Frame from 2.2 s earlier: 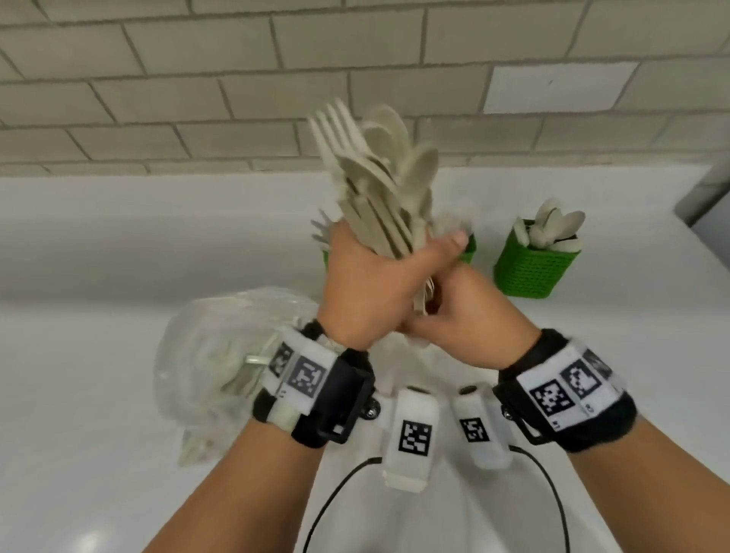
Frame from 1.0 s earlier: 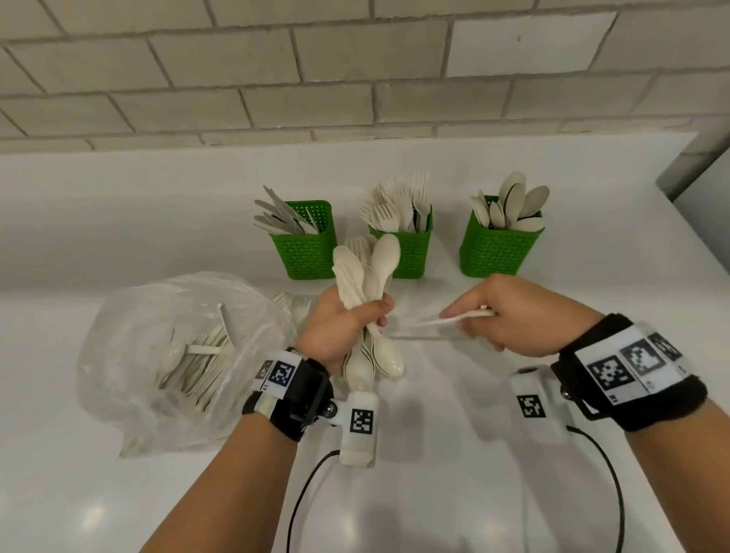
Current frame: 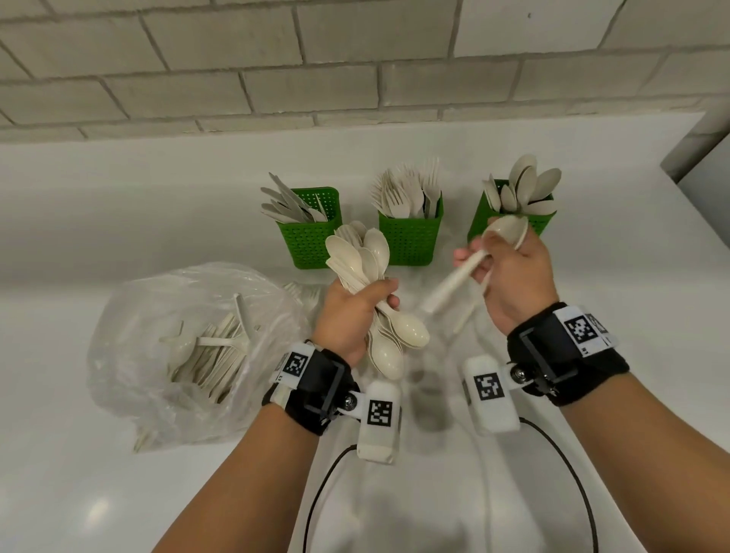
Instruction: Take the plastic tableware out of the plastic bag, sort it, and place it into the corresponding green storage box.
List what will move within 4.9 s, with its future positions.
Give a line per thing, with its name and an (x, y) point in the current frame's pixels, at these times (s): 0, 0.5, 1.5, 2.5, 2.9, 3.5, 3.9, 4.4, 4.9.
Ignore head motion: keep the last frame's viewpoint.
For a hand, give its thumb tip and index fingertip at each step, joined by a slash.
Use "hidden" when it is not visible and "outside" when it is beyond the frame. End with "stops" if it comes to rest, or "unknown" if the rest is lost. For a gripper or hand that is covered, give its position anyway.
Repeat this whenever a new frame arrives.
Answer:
bunch of white plastic cutlery: (372, 294) (346, 282) (354, 271) (387, 284) (403, 292) (387, 287) (390, 287) (409, 287) (403, 282)
left hand: (392, 285)/(384, 276) (378, 260)/(368, 256) (370, 245)/(370, 259) (418, 279)/(423, 289) (435, 303)/(428, 299) (391, 273)/(421, 299) (410, 278)/(419, 291) (408, 292)/(426, 295) (405, 290)/(418, 281)
right hand: (490, 232)/(487, 224) (439, 266)/(436, 269) (392, 328)/(398, 323) (440, 247)/(430, 247) (412, 260)/(406, 259) (401, 276)/(409, 295) (398, 278)/(397, 278) (418, 260)/(411, 259) (414, 265)/(404, 278)

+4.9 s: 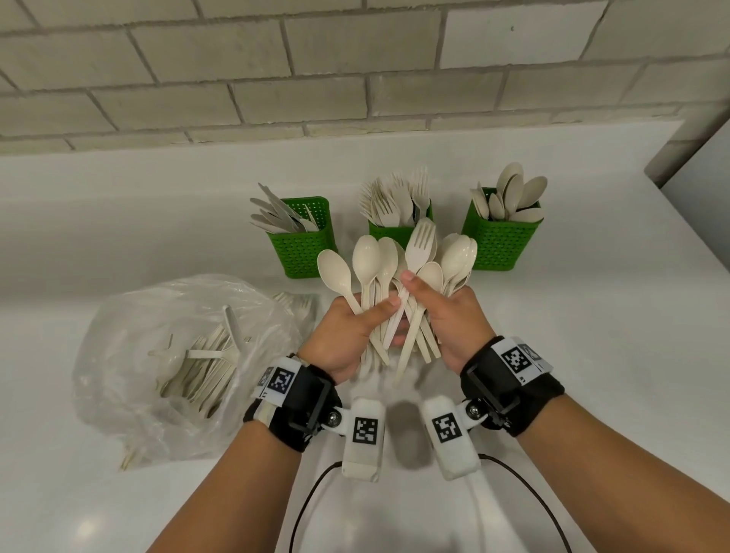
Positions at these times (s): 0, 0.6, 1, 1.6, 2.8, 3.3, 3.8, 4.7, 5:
bunch of white plastic cutlery: (394, 291) (391, 292) (388, 295) (382, 276) (322, 259) (387, 284) (393, 304) (352, 287) (345, 293)
white plastic knife: hidden hidden hidden hidden hidden hidden hidden (392, 250) (366, 94)
left hand: (395, 299)/(408, 290) (389, 289)/(408, 288) (390, 289)/(412, 290) (409, 288)/(419, 269) (357, 267)/(353, 262) (419, 306)/(419, 281) (415, 338)/(410, 313) (387, 305)/(379, 289) (371, 315)/(369, 308)
right hand: (404, 273)/(394, 286) (402, 276)/(396, 277) (394, 284)/(395, 287) (384, 296)/(382, 250) (454, 294)/(448, 300) (410, 280)/(418, 251) (391, 344)/(378, 324) (396, 213)/(410, 215) (378, 59)/(392, 58)

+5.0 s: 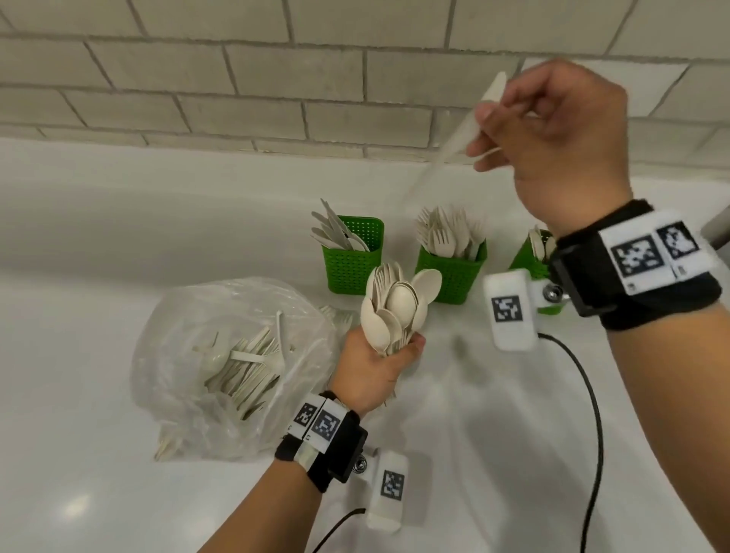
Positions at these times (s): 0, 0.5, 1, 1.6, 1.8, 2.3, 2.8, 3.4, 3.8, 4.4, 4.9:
bunch of white plastic cutlery: (394, 317) (383, 320) (395, 317) (435, 324) (428, 320) (401, 310) (402, 311) (419, 332) (429, 320) (452, 304) (451, 311)
white plastic knife: (462, 135) (365, 234) hidden hidden hidden hidden hidden hidden hidden hidden hidden
white plastic fork: hidden hidden hidden (524, 226) (550, 200) (482, 224) hidden hidden hidden hidden hidden
few nested white plastic spoons: hidden hidden hidden hidden hidden hidden (440, 284) (512, 262) (620, 212) hidden hidden
left hand: (418, 342)/(417, 335) (394, 339)/(390, 319) (418, 336)/(409, 313) (458, 345)/(452, 325) (453, 341)/(445, 331) (432, 315)/(435, 312) (435, 319)/(435, 307) (446, 337)/(448, 322) (458, 325)/(459, 308) (486, 311)/(484, 297) (490, 319)/(479, 319)
right hand: (479, 103)/(496, 105) (368, 219)/(367, 223) (386, 286)/(409, 287) (578, 179)/(597, 185) (598, 164)/(629, 161) (501, 199)/(488, 202) (440, 269)/(437, 278) (546, 234)/(535, 224) (675, 179)/(651, 169) (488, 290)/(488, 294) (517, 259)/(535, 277)

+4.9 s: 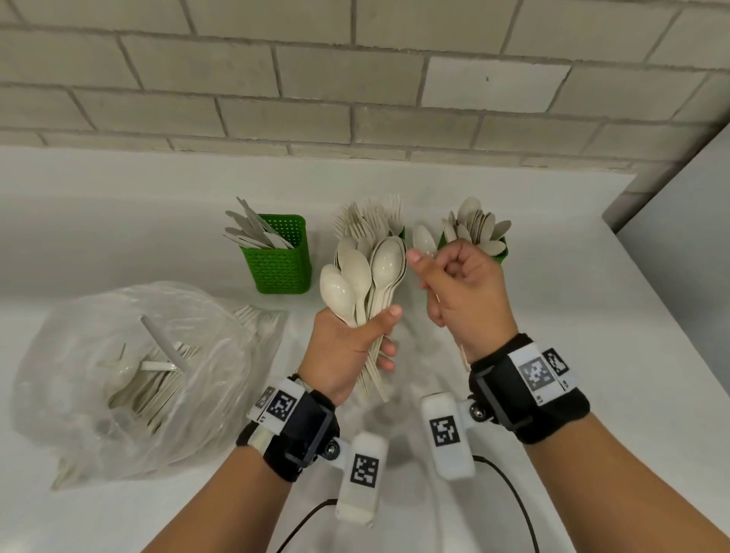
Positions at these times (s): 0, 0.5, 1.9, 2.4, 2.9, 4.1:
bunch of white plastic cutlery: (363, 302) (367, 306) (363, 306) (349, 312) (377, 285) (338, 312)
small bunch of white plastic spoons: (439, 285) (424, 289) (392, 301) (449, 265) (405, 307) (454, 268)
left hand: (398, 307)/(390, 308) (390, 307)/(401, 313) (393, 309)/(398, 314) (376, 313)/(383, 317) (425, 347)/(386, 329) (377, 343)/(370, 318)
right hand: (415, 248)/(434, 264) (410, 258)/(402, 296) (377, 260)/(360, 280) (427, 243)/(426, 251) (373, 321)/(376, 319) (410, 269)/(423, 275)

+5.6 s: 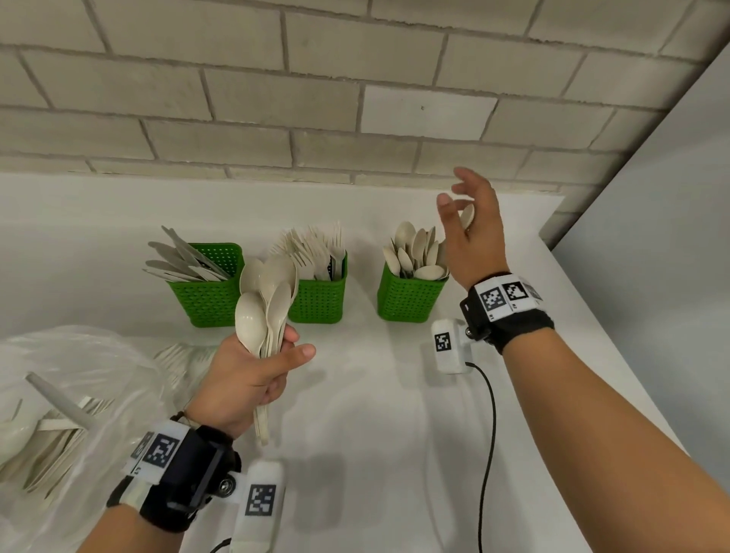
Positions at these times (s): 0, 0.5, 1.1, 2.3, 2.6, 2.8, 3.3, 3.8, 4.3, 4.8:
bunch of white plastic cutlery: (266, 325) (298, 317) (305, 330) (300, 325) (302, 323) (311, 325) (327, 326) (330, 327) (326, 336) (304, 334)
small bunch of white plastic spoons: (454, 234) (400, 255) hidden hidden hidden hidden hidden hidden hidden hidden
few nested white plastic spoons: hidden hidden (352, 299) (439, 229) (409, 245) hidden hidden hidden hidden hidden
left hand: (309, 351)/(291, 339) (322, 321)/(323, 336) (329, 330)/(347, 341) (317, 331)/(325, 343) (322, 329)/(330, 341) (324, 324)/(336, 341) (318, 314)/(359, 342) (331, 327)/(344, 331) (326, 314)/(330, 282) (318, 310)/(318, 295)
right hand: (447, 195)/(458, 171) (402, 242)/(405, 224) (335, 277)/(336, 296) (433, 209)/(442, 187) (411, 248)/(414, 222) (403, 263)/(411, 228) (346, 275)/(332, 266) (340, 278)/(345, 286) (320, 281)/(323, 320) (320, 296)/(321, 329)

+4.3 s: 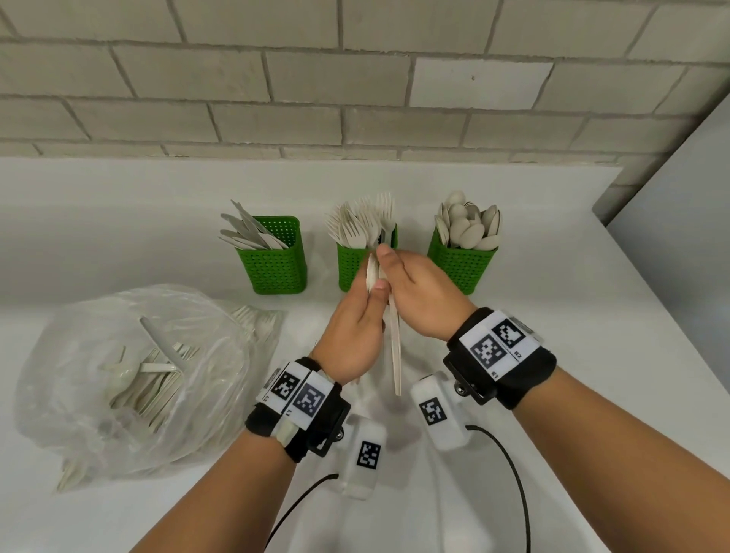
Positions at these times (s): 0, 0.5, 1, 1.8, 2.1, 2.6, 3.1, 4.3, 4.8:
bunch of white plastic cutlery: (382, 296) (363, 294) (362, 293) (369, 296) (377, 306) (371, 326) (375, 314) hidden hidden
clear plastic bag of cutlery: (144, 380) (144, 380) (144, 380) (144, 380) (144, 380) (144, 380) (144, 380) (144, 380) (175, 378)
left hand: (383, 276)/(385, 248) (375, 272)/(374, 259) (381, 321)/(377, 297) (385, 313)/(395, 295) (386, 320)/(385, 308) (380, 337)/(383, 331) (374, 335)/(380, 333) (211, 312)/(206, 297) (102, 414)/(102, 375)
right hand: (377, 245)/(380, 281) (378, 259)/(378, 290) (365, 284)/(361, 298) (351, 287)/(350, 253) (372, 274)/(372, 241) (365, 306)/(351, 266) (365, 314)/(350, 274) (387, 225)/(389, 215) (180, 382)/(176, 362)

